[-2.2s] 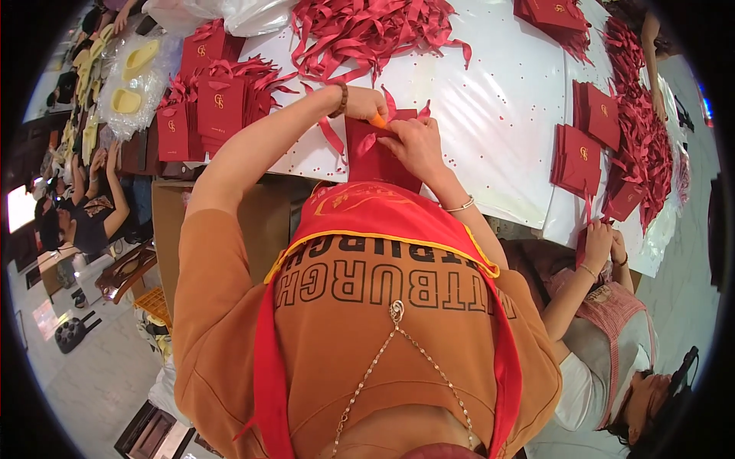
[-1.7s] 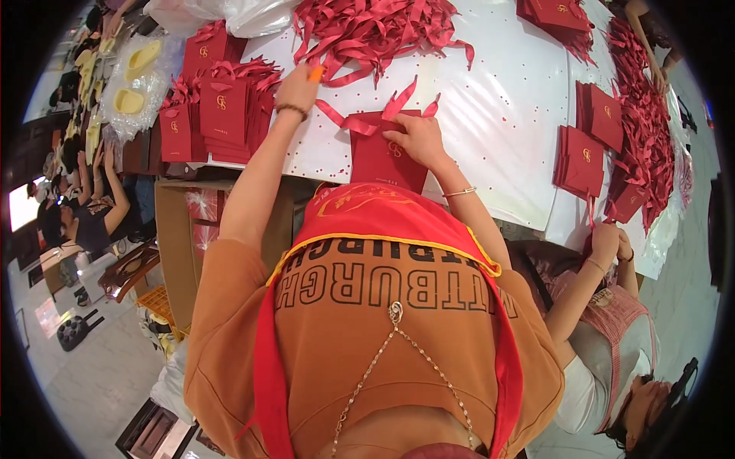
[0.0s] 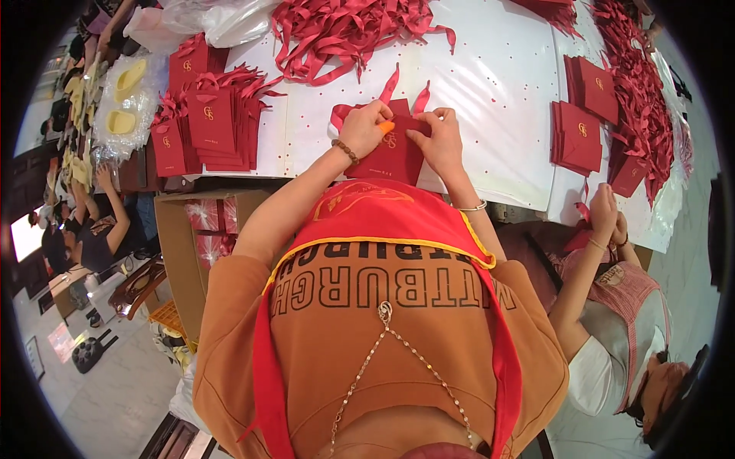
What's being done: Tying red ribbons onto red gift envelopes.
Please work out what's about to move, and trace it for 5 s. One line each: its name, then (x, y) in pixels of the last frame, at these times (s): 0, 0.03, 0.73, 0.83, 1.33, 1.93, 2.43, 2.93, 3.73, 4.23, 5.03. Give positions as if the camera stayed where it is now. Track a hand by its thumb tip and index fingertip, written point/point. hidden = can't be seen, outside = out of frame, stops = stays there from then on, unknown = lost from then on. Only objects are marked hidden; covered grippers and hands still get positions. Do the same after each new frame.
red gift envelope with gold logo: (387, 146) (387, 146) (377, 144) (378, 144) (380, 144) (380, 145) (379, 146) (366, 146) (366, 142) (364, 147) (360, 130)
red satin ribbon: (348, 122) (348, 122) (323, 126) (323, 125) (324, 126) (331, 125) (331, 126) (352, 149) (348, 135) (349, 133) (351, 81)
left hand: (393, 126)/(393, 122) (390, 124)/(390, 119) (378, 120)/(377, 122) (378, 118)/(375, 118) (382, 122)/(378, 118) (383, 125)/(381, 121) (384, 126)/(385, 116) (378, 111)/(370, 114) (373, 89)/(370, 88) (390, 99)/(380, 105) (347, 109)/(330, 94)
right hand: (410, 134)/(418, 118) (412, 132)/(420, 117) (393, 124)/(394, 112) (393, 123)/(394, 112) (395, 126)/(395, 116) (398, 128)/(398, 119) (398, 126)/(396, 115) (389, 130)/(386, 117) (388, 132)/(392, 120) (389, 126)/(391, 113) (377, 104)/(383, 94)

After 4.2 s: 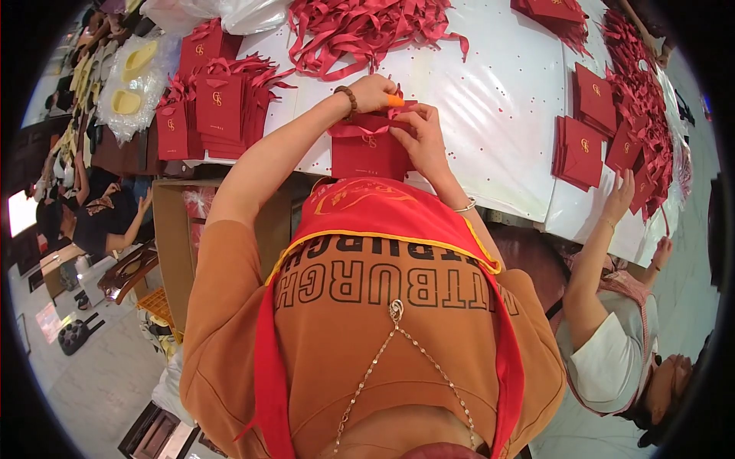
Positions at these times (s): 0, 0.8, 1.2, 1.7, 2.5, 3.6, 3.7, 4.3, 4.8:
red gift envelope with gold logo: (371, 145) (367, 127) (222, 98) (237, 92) (218, 92) stops
red gift envelope with gold logo: hidden hidden (376, 141) (382, 137) (384, 137) (383, 138) (384, 140) (393, 149) (394, 151)
red satin ribbon: (356, 131) (363, 79) (250, 52) hidden hidden hidden hidden hidden hidden
red satin ribbon: hidden hidden hidden hidden (344, 72) (327, 112) (328, 108) stops
left hand: (399, 101)/(389, 106) (356, 107)/(341, 91) (214, 77)/(192, 69) (228, 85)/(217, 71) (312, 67)/(314, 58) (336, 89)/(328, 87) (334, 89)/(328, 86) (367, 123)/(370, 119) (375, 121)/(375, 117)
right hand: (397, 127)/(400, 114) (387, 104)/(394, 95) (353, 105)/(358, 85) (401, 111)/(400, 105) (413, 115)/(412, 111) (372, 120)/(376, 104) (374, 125)/(378, 108) (382, 125)/(384, 114) (386, 126)/(383, 114)

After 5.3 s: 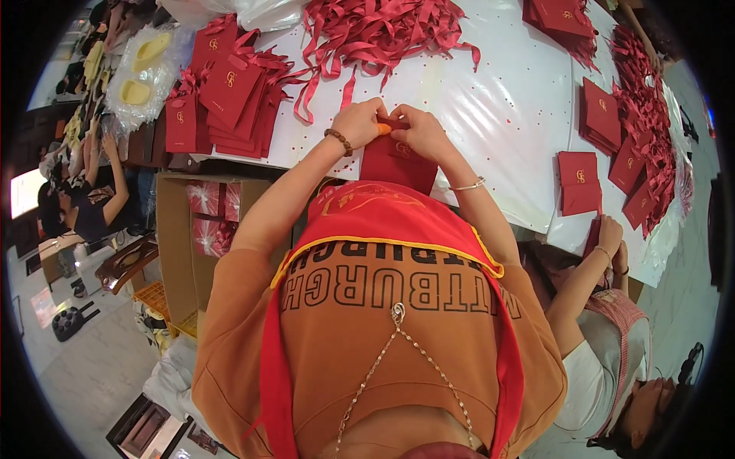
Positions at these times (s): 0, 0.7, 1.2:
red satin ribbon: (346, 101) (360, 148) (353, 136)
left hand: (386, 127)/(379, 117) (392, 123)/(387, 124) (356, 76)/(343, 79)

